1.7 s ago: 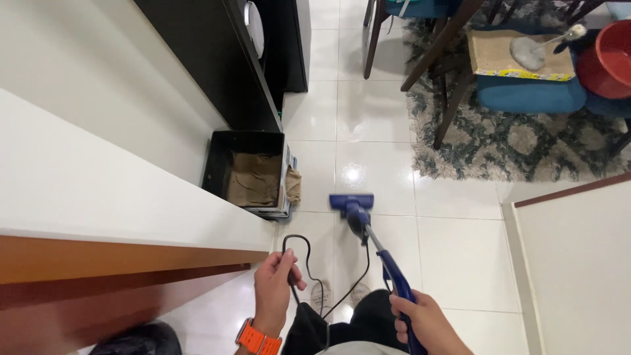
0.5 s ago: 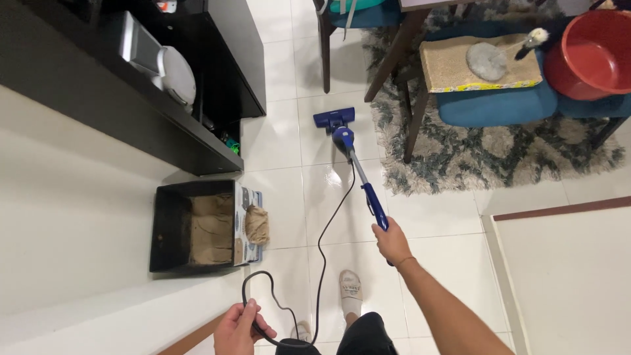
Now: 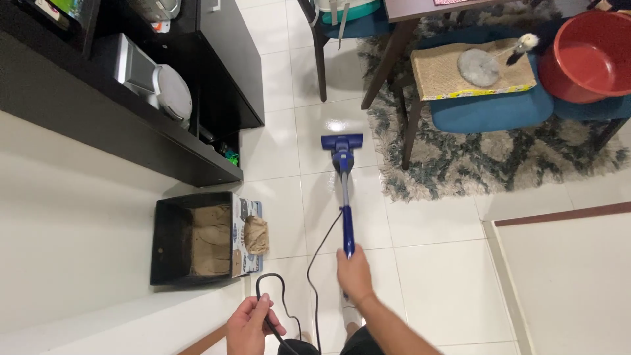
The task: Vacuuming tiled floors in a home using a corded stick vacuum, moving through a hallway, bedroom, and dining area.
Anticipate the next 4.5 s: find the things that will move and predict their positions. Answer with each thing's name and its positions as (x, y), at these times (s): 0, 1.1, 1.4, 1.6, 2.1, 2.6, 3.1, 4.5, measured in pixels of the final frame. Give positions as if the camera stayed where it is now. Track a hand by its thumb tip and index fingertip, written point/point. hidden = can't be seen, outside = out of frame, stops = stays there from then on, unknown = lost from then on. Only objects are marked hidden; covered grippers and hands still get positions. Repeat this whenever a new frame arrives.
blue stick vacuum: (345, 187) outside outside (458, 348) (512, 314) (516, 281) (498, 293) (535, 212)
black power cord: (280, 282) outside outside outside outside (419, 284) (422, 261) (478, 182)
left hand: (265, 294)/(274, 308) outside outside outside outside (385, 300)/(383, 317) (396, 261)/(395, 275) (444, 184)/(443, 196)
right hand: (343, 249)/(343, 252) outside outside outside outside (487, 337)/(491, 340) outside (483, 255)/(482, 260)

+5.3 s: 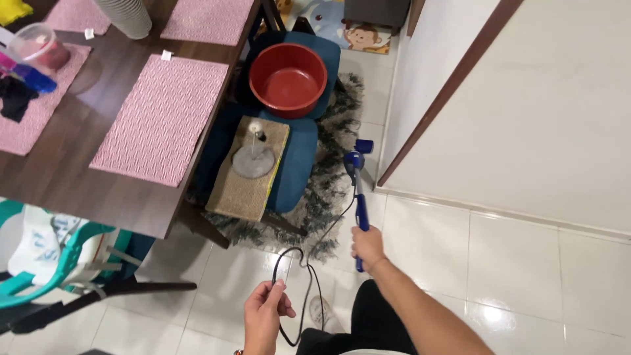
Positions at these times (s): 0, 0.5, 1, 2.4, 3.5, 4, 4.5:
blue stick vacuum: (359, 183) (357, 127) (371, 115) (382, 56) (369, 191) (401, 237) (367, 205)
black power cord: (300, 256) (298, 221) (296, 193) hidden (280, 231) (328, 243) (365, 284)
right hand: (354, 229)/(356, 232) (340, 164)/(340, 169) (363, 150)/(367, 154) (382, 92)/(388, 93) (391, 260)/(387, 251) (478, 308)/(465, 301) (413, 257)/(405, 250)

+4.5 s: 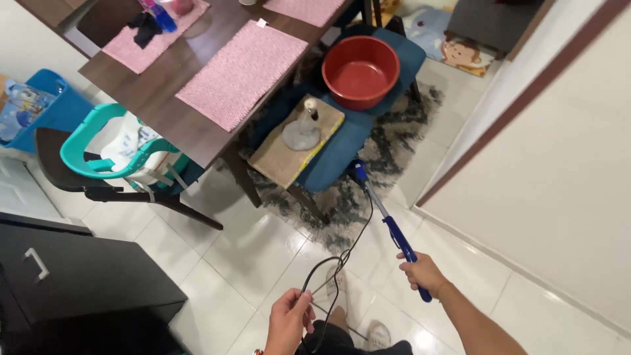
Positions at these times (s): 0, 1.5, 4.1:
blue stick vacuum: (378, 203) hidden (380, 223)
black power cord: (335, 262) (369, 261) hidden
left hand: (309, 290)/(311, 305) (367, 291)/(373, 304) unknown

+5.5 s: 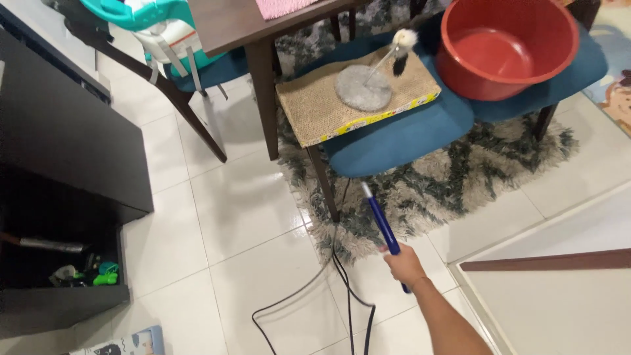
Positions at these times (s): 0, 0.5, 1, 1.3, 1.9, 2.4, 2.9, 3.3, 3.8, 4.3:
blue stick vacuum: (373, 202) (376, 277) outside outside outside outside (162, 351) (162, 343) (148, 240) (194, 201)

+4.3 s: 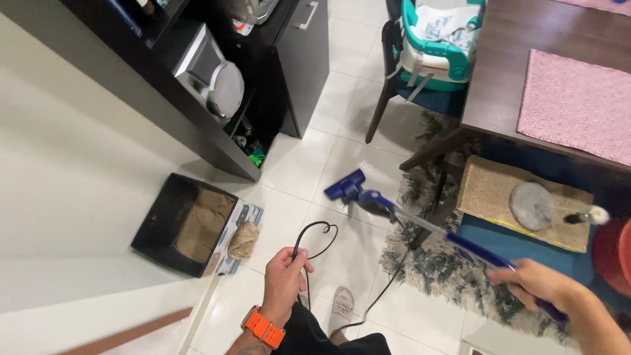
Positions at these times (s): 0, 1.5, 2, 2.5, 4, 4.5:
blue stick vacuum: (416, 221) (305, 307) (313, 195) (321, 91) outside outside
black power cord: (319, 231) outside (231, 243) (268, 153) outside outside
left hand: (304, 251)/(309, 257) outside (201, 260)/(209, 266) (244, 175)/(251, 181) outside outside
right hand: (487, 275)/(524, 297) outside (319, 243)/(322, 251) (311, 123)/(310, 135) outside outside

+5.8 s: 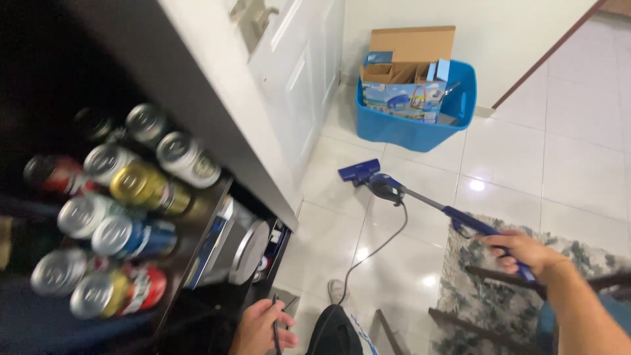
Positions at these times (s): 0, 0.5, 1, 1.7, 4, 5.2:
blue stick vacuum: (424, 199) (388, 182) (404, 157) (449, 135) (426, 123) (495, 110)
black power cord: (349, 274) (322, 249) (344, 249) (423, 195) (547, 106) (563, 101)
left hand: (282, 302)/(284, 313) (283, 253)/(287, 260) (294, 207)/(303, 213) (381, 182)/(388, 182) (538, 118)/(528, 116) (577, 83)/(567, 82)
right hand: (483, 242)/(475, 242) (423, 219)/(421, 230) (467, 169)/(461, 175) (531, 114)/(531, 123) (433, 66)/(420, 63) (498, 51)/(492, 54)

